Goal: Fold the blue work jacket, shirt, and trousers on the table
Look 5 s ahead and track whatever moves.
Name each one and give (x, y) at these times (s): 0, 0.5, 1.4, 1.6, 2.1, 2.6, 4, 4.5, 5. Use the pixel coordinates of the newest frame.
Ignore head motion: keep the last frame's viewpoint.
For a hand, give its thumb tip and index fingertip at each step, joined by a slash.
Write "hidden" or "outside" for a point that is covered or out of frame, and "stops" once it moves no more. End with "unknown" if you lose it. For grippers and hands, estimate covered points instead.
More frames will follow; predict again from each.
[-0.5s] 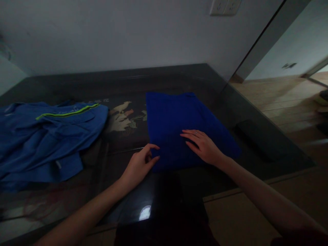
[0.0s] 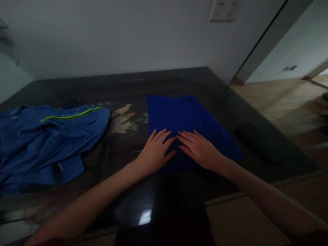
folded dark blue work garment: (183, 130) (183, 130) (183, 130) (183, 130) (183, 130) (183, 130) (183, 130) (183, 130) (186, 138)
left hand: (174, 151)/(176, 139) (173, 153)/(178, 139) (184, 164)/(181, 140) (185, 164)/(184, 141) (173, 142)/(176, 133) (173, 140)/(176, 128) (170, 146)/(172, 129) (148, 123)/(147, 114) (157, 120)/(157, 113)
right hand: (182, 147)/(175, 137) (190, 150)/(183, 137) (193, 149)/(188, 134) (202, 141)/(200, 127) (206, 140)/(205, 126) (202, 143)/(199, 129) (200, 153)/(195, 141) (218, 122)/(217, 115) (208, 123)/(203, 118)

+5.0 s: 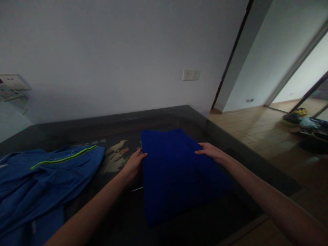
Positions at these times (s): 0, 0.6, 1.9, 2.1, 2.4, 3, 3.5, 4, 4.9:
folded dark blue work garment: (175, 171) (187, 145) (202, 130) (201, 126) stops
left hand: (149, 154)/(150, 148) (160, 138)/(161, 132) (186, 130)/(186, 120) (204, 145)/(207, 139) (208, 145)/(210, 141) (206, 147)/(208, 143) (205, 155)/(207, 142) (180, 162)/(186, 157) (16, 169)/outside
right hand: (194, 153)/(190, 148) (198, 133)/(195, 129) (215, 124)/(212, 119) (206, 125)/(206, 121) (203, 127)/(202, 123) (176, 121)/(176, 117) (176, 124)/(175, 120) (170, 137)/(168, 133) (87, 168)/(90, 155)

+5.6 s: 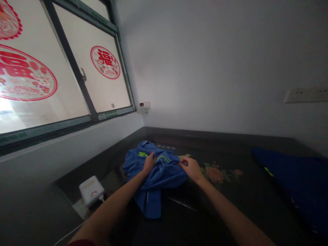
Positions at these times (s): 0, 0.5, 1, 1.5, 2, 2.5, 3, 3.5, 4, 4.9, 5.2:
light blue shirt with neon stripe: (156, 174) (182, 181) (231, 195) (232, 193) (231, 213) (224, 204) (238, 191) (228, 200) (229, 201) (243, 117) (208, 93)

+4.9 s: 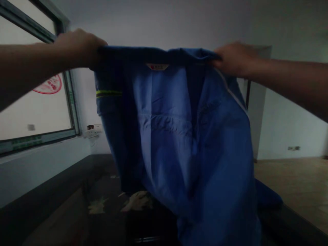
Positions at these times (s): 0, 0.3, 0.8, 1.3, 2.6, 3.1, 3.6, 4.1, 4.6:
light blue shirt with neon stripe: (177, 140) (159, 125) (156, 131) (153, 140) (169, 96) (202, 162) (202, 162) (193, 170) (172, 147)
right hand: (201, 62)/(213, 62) outside unknown

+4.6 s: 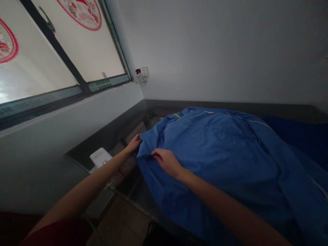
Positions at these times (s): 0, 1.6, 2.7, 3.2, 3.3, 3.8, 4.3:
light blue shirt with neon stripe: (218, 167) (214, 170) hidden (229, 160) (229, 160) (241, 167) (232, 161)
left hand: (145, 138)/(146, 136) (117, 185)/(128, 172) unknown
right hand: (153, 155)/(151, 157) (187, 194)/(180, 195) unknown

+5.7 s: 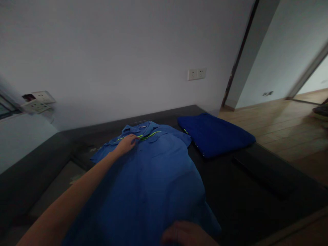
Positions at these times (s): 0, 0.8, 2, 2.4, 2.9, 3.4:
light blue shirt with neon stripe: (143, 181) (144, 173) (151, 185) (151, 185) (151, 185) (149, 180)
left hand: (136, 142)/(140, 140) (186, 139)/(188, 135) (165, 137)/(168, 133) (112, 181)/(116, 172) outside/(132, 242) outside

